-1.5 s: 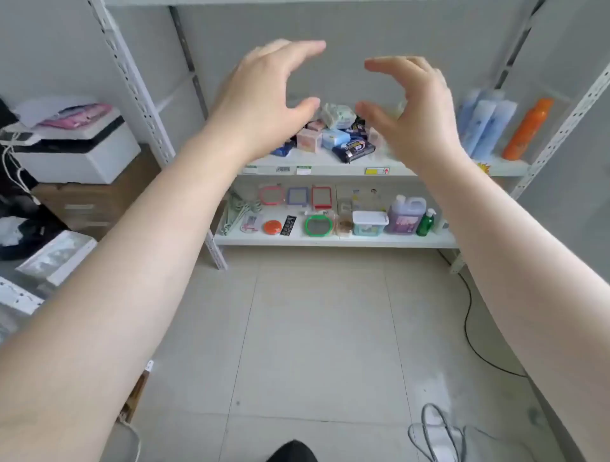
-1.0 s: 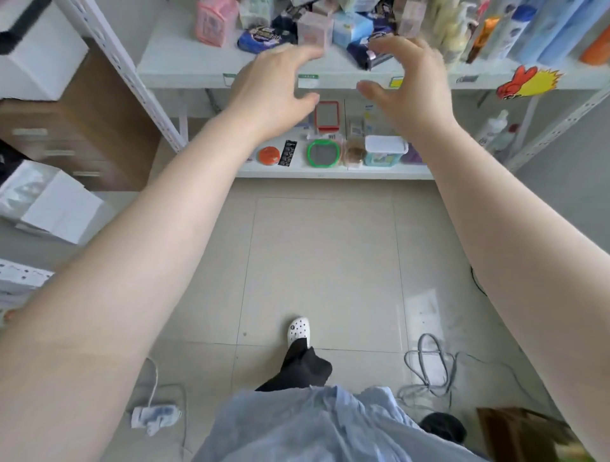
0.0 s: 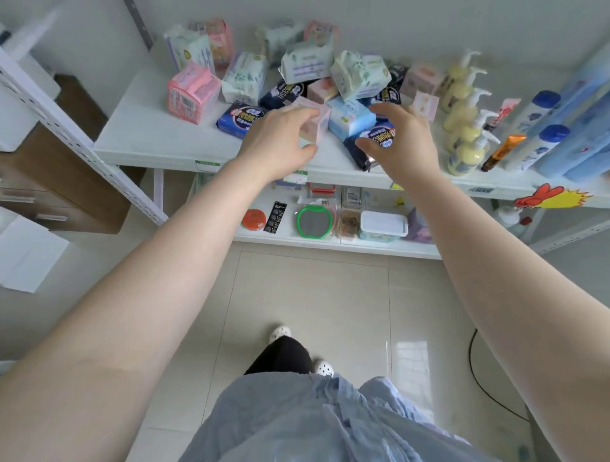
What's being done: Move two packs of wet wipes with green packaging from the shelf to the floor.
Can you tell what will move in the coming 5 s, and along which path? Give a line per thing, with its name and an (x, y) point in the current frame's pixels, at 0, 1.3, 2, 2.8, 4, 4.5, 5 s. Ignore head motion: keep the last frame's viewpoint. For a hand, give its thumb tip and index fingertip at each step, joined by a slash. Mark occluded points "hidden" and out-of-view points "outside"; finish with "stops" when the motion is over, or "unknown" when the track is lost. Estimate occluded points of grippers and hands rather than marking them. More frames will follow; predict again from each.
green wet wipes pack with purple stripe: (307, 62) (311, 59) (317, 59) (308, 19) (456, 172) (472, 232) (533, 264)
green wet wipes pack with purple stripe: (360, 73) (355, 69) (355, 66) (370, 44) (525, 160) (539, 216) (609, 248)
left hand: (314, 142)/(317, 105) (298, 39)/(288, 59) (311, 54)/(304, 66) (305, 27)/(278, 31) (457, 152)/(438, 160) (463, 227)/(433, 196) (488, 258)/(470, 224)
right hand: (361, 138)/(373, 107) (357, 57)/(358, 83) (352, 68)/(357, 80) (370, 53)/(377, 61) (512, 171)/(510, 156) (545, 217)/(511, 223) (609, 243)/(560, 248)

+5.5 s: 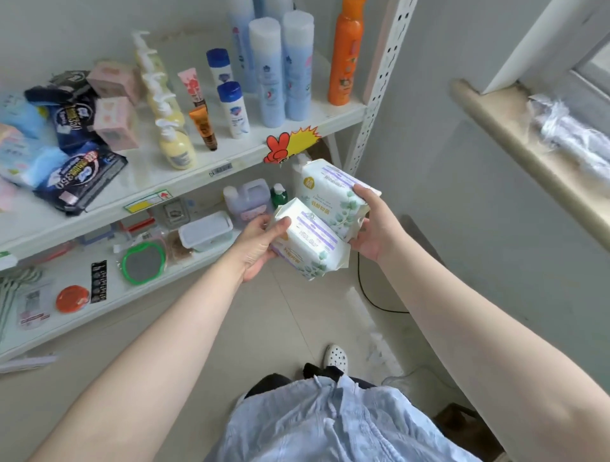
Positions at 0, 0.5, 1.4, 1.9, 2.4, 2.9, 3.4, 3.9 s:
green wet wipes pack with purple stripe: (308, 240) (338, 217) (334, 263) (335, 259) (337, 259) (338, 257) (338, 257) hidden
green wet wipes pack with purple stripe: (334, 195) (373, 188) (336, 249) (335, 247) (335, 247) (336, 243) (336, 243) hidden
left hand: (298, 221)/(293, 219) (316, 219)/(314, 222) (327, 269)/(322, 268) (331, 264)/(329, 263) (333, 261)/(331, 263) (333, 257)/(322, 253) (309, 255)/(308, 235) (220, 296)/(220, 265)
right hand: (349, 190)/(343, 197) (379, 189)/(378, 199) (341, 248)/(343, 250) (340, 247)/(342, 248) (340, 246)/(343, 248) (343, 248)/(354, 246) (332, 253)/(335, 237) (264, 281)/(263, 254)

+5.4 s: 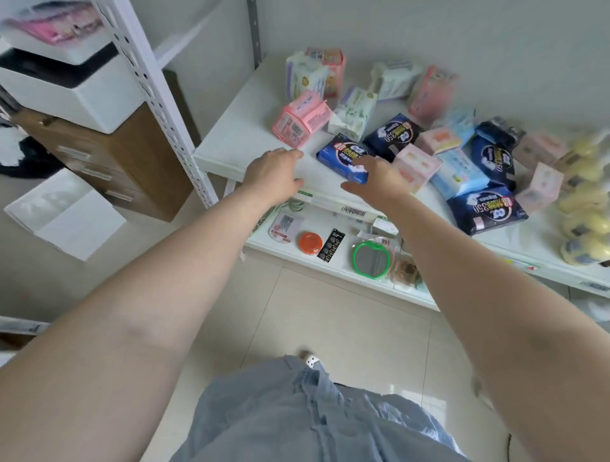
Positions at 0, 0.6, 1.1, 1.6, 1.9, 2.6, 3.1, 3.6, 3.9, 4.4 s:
green wet wipes pack with purple stripe: (305, 76) (302, 50) (305, 74) (293, 76) (284, 75) (322, 55) (394, 149) (406, 283) (551, 379) outside
green wet wipes pack with purple stripe: (354, 111) (354, 111) (354, 109) (339, 106) (350, 91) (394, 128) (440, 225) (424, 341) (508, 427) outside
left hand: (302, 176)/(299, 147) (309, 69)/(286, 53) (319, 55)/(289, 43) (304, 63)/(290, 66) (291, 75)/(286, 79) (310, 75)/(310, 52) (381, 151)/(372, 131) (416, 253)/(395, 235) (525, 349)/(513, 314) outside
right hand: (342, 184)/(354, 162) (353, 95)/(372, 103) (349, 100)/(359, 119) (331, 101)/(352, 109) (342, 83)/(371, 91) (402, 112)/(421, 118) (461, 226)/(473, 216) (447, 366)/(464, 330) outside/(554, 424) outside

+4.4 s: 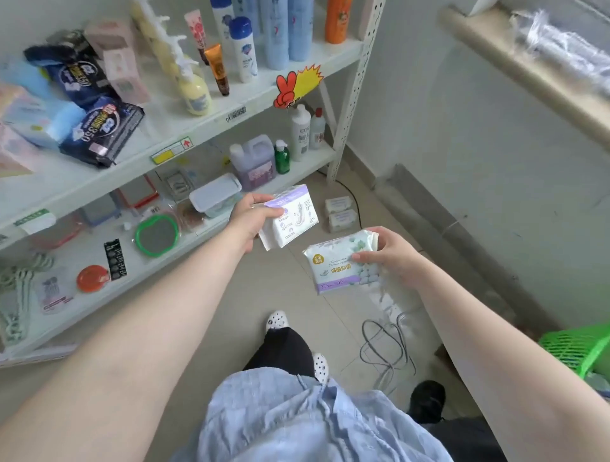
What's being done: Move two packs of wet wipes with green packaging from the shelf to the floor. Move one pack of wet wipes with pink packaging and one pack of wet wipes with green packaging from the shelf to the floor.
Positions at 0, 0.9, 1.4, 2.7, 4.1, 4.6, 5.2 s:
green wet wipes pack with purple stripe: (289, 216) (363, 179) (354, 227) (347, 231) stops
green wet wipes pack with purple stripe: (343, 261) (380, 218) (364, 247) (352, 247) stops
left hand: (283, 212)/(275, 199) (357, 185)/(355, 173) (348, 236)/(348, 227) (344, 232)/(338, 235) (230, 260)/(234, 244) (4, 318)/(5, 292) outside
right hand: (351, 261)/(357, 239) (388, 218)/(391, 210) (369, 251)/(372, 241) (356, 242)/(360, 245) (260, 246)/(261, 233) (22, 280)/(24, 259) outside

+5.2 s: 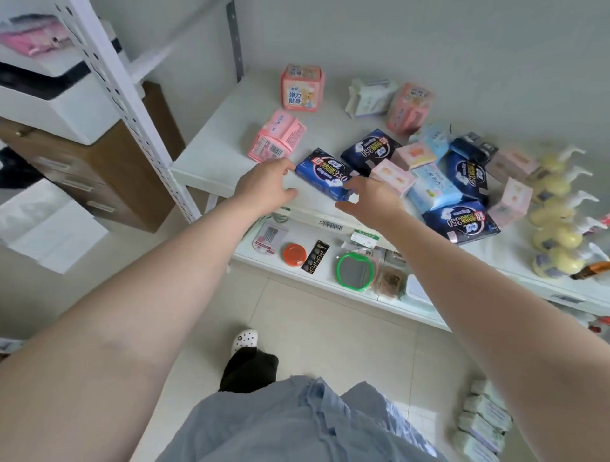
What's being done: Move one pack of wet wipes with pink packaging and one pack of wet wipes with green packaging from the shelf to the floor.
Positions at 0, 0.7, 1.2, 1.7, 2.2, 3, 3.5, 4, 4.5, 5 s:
green wet wipes pack with purple stripe: (372, 97) (372, 97) (368, 93) (366, 99) (348, 119) (325, 102) (353, 172) (444, 314) outside outside
pink wet wipes pack: (277, 137) (278, 137) (280, 136) (280, 136) (261, 133) (247, 113) (272, 188) (344, 307) outside (510, 457)
left hand: (295, 190)/(292, 165) (285, 111)/(270, 130) (287, 124)/(281, 123) (285, 125)/(280, 124) (261, 114)/(256, 106) (244, 106)/(242, 108) (252, 181)/(259, 162) (335, 299)/(349, 275) outside/(451, 431) (519, 461)/(521, 427)
right hand: (338, 202)/(346, 186) (326, 147)/(345, 142) (349, 86)/(370, 75) (350, 95)/(358, 81) (332, 101)/(358, 105) (319, 89)/(319, 98) (342, 161)/(341, 171) (450, 326)/(446, 329) outside outside

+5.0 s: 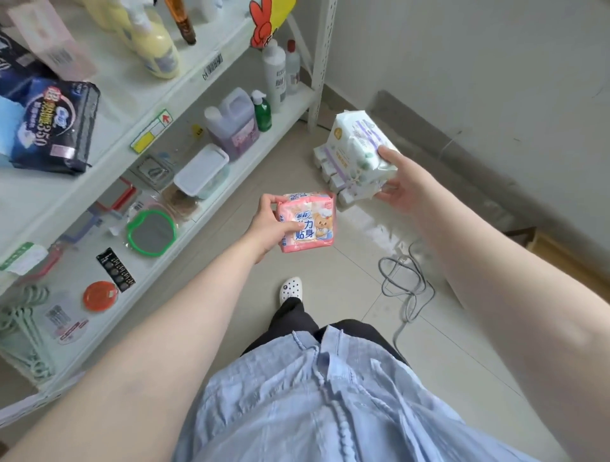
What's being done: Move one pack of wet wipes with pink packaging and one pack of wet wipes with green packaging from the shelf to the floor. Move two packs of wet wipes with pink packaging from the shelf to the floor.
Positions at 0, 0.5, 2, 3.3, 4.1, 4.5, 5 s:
green wet wipes pack with purple stripe: (360, 152) (400, 97) (303, 186) (310, 182) stops
pink wet wipes pack: (306, 222) (345, 173) (328, 207) (320, 196) stops
left hand: (301, 225)/(286, 202) (343, 176)/(323, 160) (334, 214)/(320, 210) (320, 197)/(312, 199) (317, 188)/(302, 182) (310, 215)/(294, 200) (220, 327)/(204, 299)
right hand: (373, 150)/(373, 162) (412, 92)/(409, 109) (307, 182)/(304, 177) (312, 183)/(305, 175) (329, 173)/(324, 164) (332, 193)/(321, 180) (256, 302)/(239, 280)

